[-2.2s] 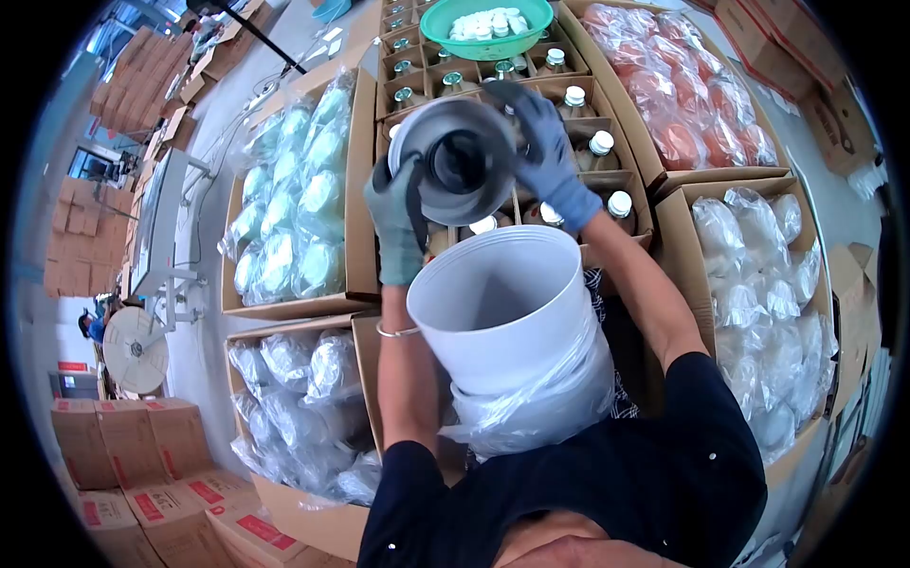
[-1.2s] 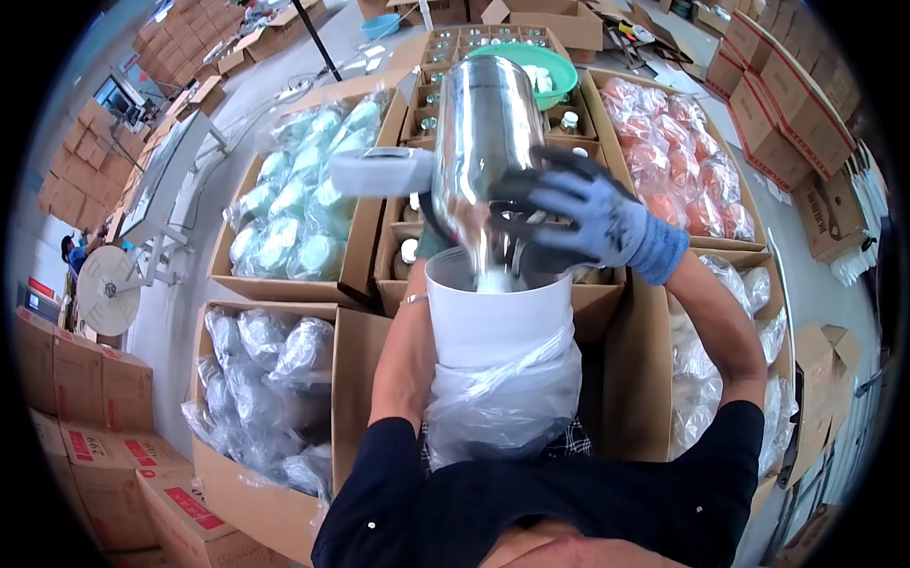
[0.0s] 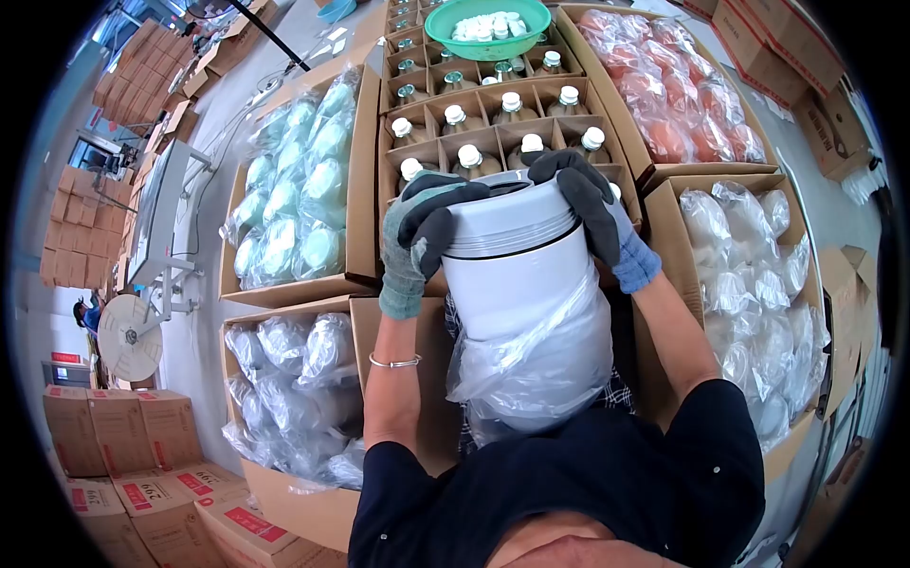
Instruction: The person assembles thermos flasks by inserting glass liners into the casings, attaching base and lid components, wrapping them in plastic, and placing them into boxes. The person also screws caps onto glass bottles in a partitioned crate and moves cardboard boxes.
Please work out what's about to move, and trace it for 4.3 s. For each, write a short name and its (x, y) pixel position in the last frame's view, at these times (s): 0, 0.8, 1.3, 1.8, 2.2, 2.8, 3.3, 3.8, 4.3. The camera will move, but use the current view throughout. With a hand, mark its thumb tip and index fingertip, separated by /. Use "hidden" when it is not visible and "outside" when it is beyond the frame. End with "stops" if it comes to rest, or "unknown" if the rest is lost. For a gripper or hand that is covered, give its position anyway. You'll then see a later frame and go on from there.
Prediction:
grey thermos casing: (523, 312) (535, 365) (555, 344) (544, 399) (577, 369) (554, 389) (504, 415) (520, 355) (268, 512)
grey thermos base: (505, 210) (528, 295) (584, 214) (547, 338) (613, 291) (574, 310) (504, 268) hidden hidden
clear plastic bag: (529, 369) (537, 410) (532, 413) (500, 439) (537, 445) (506, 441) (486, 413) (510, 372) (272, 518)
left hand: (456, 215)/(474, 191) (463, 273)/(475, 253) (573, 401)/(556, 330) (471, 377)/(479, 322) (541, 392)/(514, 334) (494, 379)/(494, 321) (374, 265)/(380, 223) (489, 402)/(465, 339) (277, 477)/(260, 460)
right hand: (563, 179)/(540, 178) (589, 347)/(582, 295) (548, 234)/(557, 198) (583, 348)/(528, 325) (609, 280)/(598, 253) (584, 321)/(582, 288) (564, 348)/(540, 278) (486, 140)/(488, 144) (600, 230)/(595, 224)

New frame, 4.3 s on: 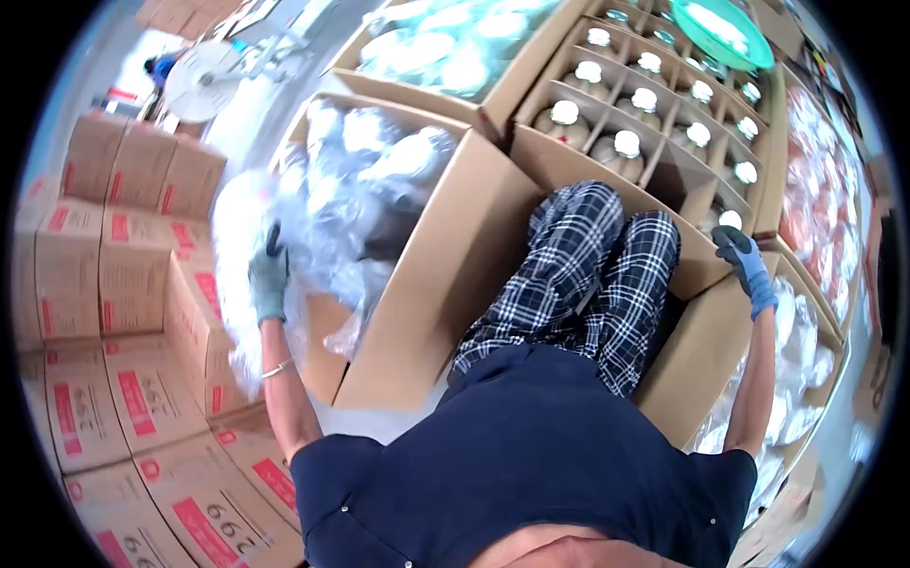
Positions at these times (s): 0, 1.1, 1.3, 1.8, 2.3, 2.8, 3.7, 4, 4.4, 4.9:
pink thermos casing: (797, 227) (797, 227) (797, 227) (797, 227) (780, 230) hidden (658, 203) (652, 197) (656, 188) (648, 206)
clear plastic bag: hidden (816, 201) (816, 201) (816, 201) (800, 221) hidden (630, 247) (612, 272) stops
left hand: (282, 250)/(277, 224) (692, 155)/(703, 144) (688, 163)/(702, 156) (681, 171)/(693, 164) (692, 174)/(705, 163) (722, 164)/(724, 158) (544, 224)/(558, 209) (599, 81)/(622, 87) (631, 70)/(657, 80) (669, 78)/(673, 54)
right hand: (720, 239)/(717, 233) (787, 214)/(784, 205) (803, 232)/(799, 222) (793, 224)/(789, 222) (784, 277)/(783, 275) (867, 273)/(876, 254) (693, 259)/(715, 233) (758, 219)/(753, 198) (722, 142)/(715, 115) (748, 144)/(725, 105)

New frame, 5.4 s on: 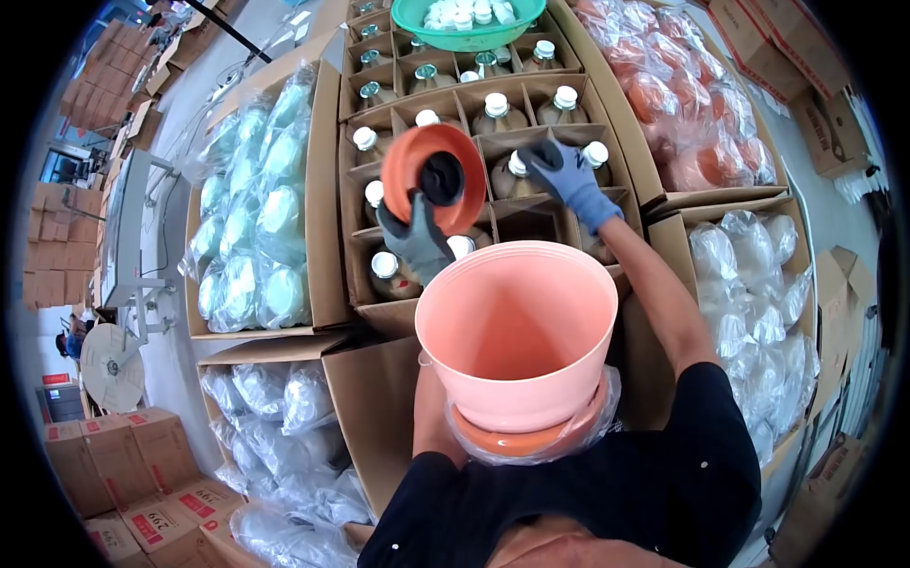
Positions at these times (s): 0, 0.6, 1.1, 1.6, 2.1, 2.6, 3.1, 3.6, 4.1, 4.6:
pink thermos casing: (519, 355) (519, 355) (536, 390) (527, 418) (528, 402) (520, 399) (522, 401) (547, 398) (541, 466) (561, 433)
orange thermos base: (434, 180) (390, 173) (357, 301) (358, 223) (521, 302) (500, 277) (498, 290) (552, 292) (559, 474) (602, 336)
silver glass liner: (515, 173) (517, 151) (509, 239) (501, 277) hidden hidden hidden hidden hidden hidden
clear plastic bag: (537, 447) (537, 447) (537, 447) (537, 447) (537, 447) (537, 447) (537, 447) (537, 447) (541, 506) (538, 526)
left hand: (413, 192)/(396, 187) (505, 147)/(503, 125) (461, 323)/(468, 286) (341, 295)/(309, 253) (466, 357)/(485, 290) (389, 226)/(467, 224) (419, 223)/(501, 257) (552, 361)/(506, 363) (470, 349)/(499, 328) (574, 505)/(524, 453)
right hand: (521, 163)/(532, 149) (564, 235)/(536, 205) (586, 335)/(563, 209) (522, 297)/(512, 279) (605, 301)/(571, 271) (591, 285)/(565, 254) (534, 339)/(529, 306) (545, 274)/(516, 282) (605, 540)/(599, 523) (618, 370)/(591, 361)

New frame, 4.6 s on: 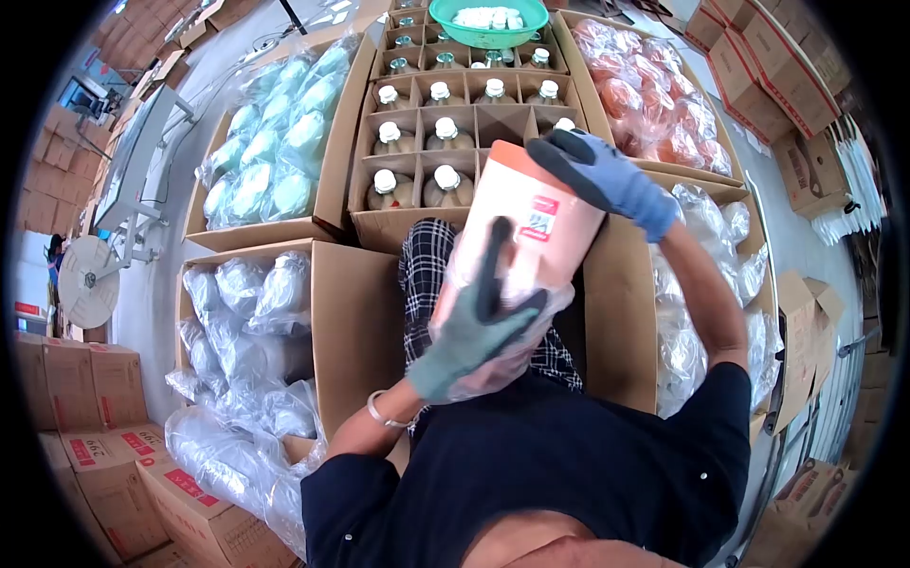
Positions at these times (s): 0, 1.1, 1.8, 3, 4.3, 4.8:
pink thermos casing: (519, 256) (494, 290) (461, 289) (281, 373) (294, 367) (294, 367)
orange thermos base: (547, 168) (510, 202) (452, 207) hidden hidden hidden
grey thermos casing: hidden hidden hidden (299, 426) (142, 314) (487, 265)
clear plastic bag: (498, 329) (438, 339) (425, 241) (275, 378) (293, 354) (293, 354)
clear plastic bag: hidden hidden hidden (299, 426) (134, 338) (456, 225)
left hand: (533, 303)/(487, 225) (429, 257)/(446, 240) (325, 90)/(346, 90) (325, 403)/(326, 394) (212, 378)/(181, 368) (359, 202)/(365, 191)
right hand: (556, 169)/(534, 148) (534, 209)/(501, 190) (528, 247)/(492, 168) (284, 330)/(273, 319) (318, 226)/(303, 218) (523, 157)/(515, 138)

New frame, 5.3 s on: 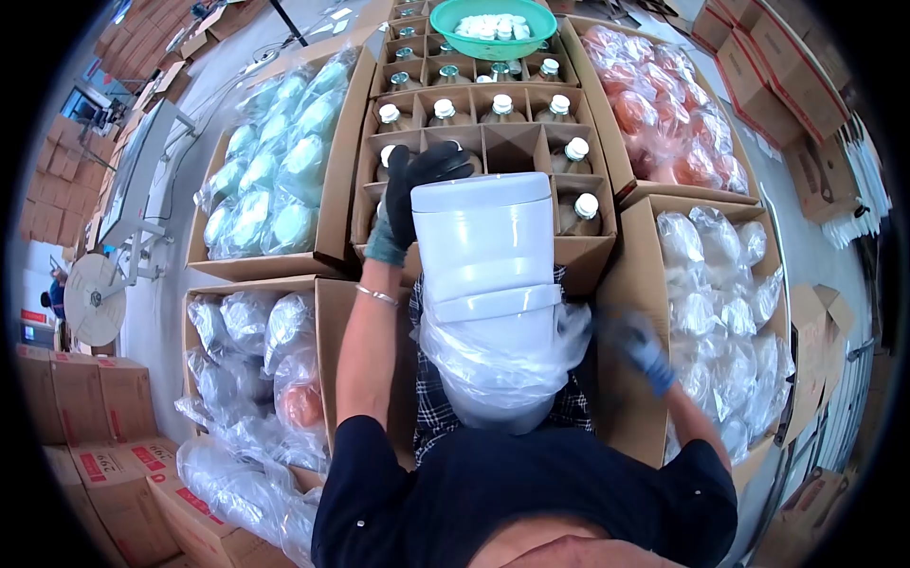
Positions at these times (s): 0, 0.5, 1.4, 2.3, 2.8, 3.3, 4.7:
grey thermos casing: (492, 298) (491, 284) (500, 270) (500, 270) (501, 289) (494, 314) (504, 306)
grey thermos base: (481, 192) (478, 190) (486, 99) (450, 130) (360, 158) (375, 187) (516, 210)
silver glass liner: (580, 214) (580, 214) (580, 214) (576, 97) (496, 115) (477, 214) hidden
left hand: (402, 150)/(457, 151) (415, 148)/(468, 162) (491, 105)/(458, 79) (505, 142)/(523, 131) (431, 156)/(450, 125) (375, 215)/(407, 198) (494, 223)/(498, 181)
right hand: (600, 352)/(591, 317) (531, 171)/(512, 153) (509, 106)/(497, 93) (586, 105)/(593, 40) (553, 115)/(574, 43) (513, 202)/(476, 180) (551, 175)/(515, 195)

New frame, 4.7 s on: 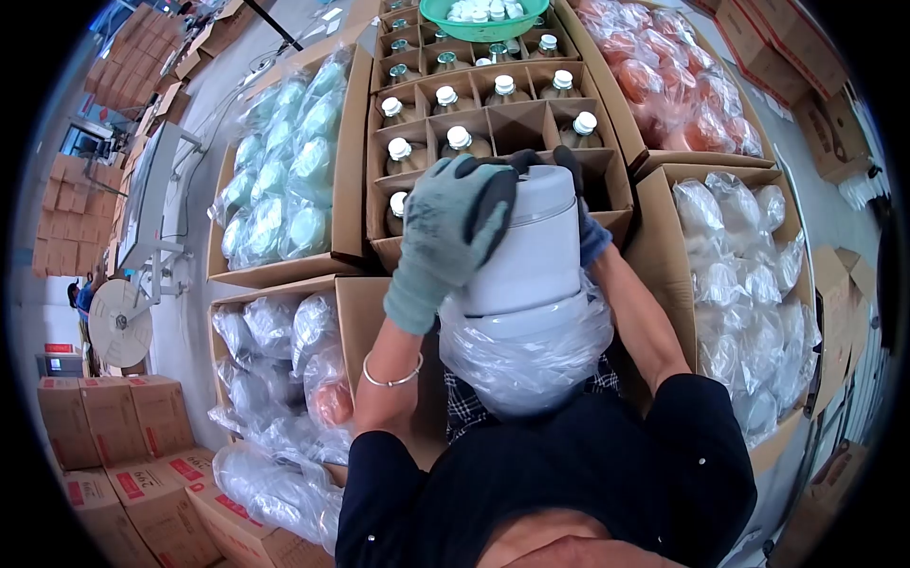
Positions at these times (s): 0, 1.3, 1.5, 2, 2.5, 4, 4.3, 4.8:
grey thermos casing: (522, 291) (542, 365) (540, 330) (529, 351) (524, 317) (657, 78) (654, 111) (638, 120)
grey thermos base: (523, 193) (538, 325) (557, 250) (533, 317) (537, 217) hidden hidden hidden
clear plastic bag: (523, 358) (523, 396) (510, 387) (491, 402) (500, 360) (648, 72) (652, 93) (631, 121)
left hand: (501, 210)/(500, 166) (470, 248)/(500, 245) (481, 346)/(489, 309) (459, 363)/(465, 324) (464, 280)/(439, 263) (644, 39)/(644, 25) (652, 79)/(654, 68) (648, 71)/(645, 66)
right hand: (557, 154)/(523, 177) (583, 399)/(555, 315) (568, 307)/(556, 241) (571, 330)/(538, 318) (529, 207)/(528, 193) (699, 143)/(701, 137) (713, 121)/(720, 92) (641, 151)/(642, 151)

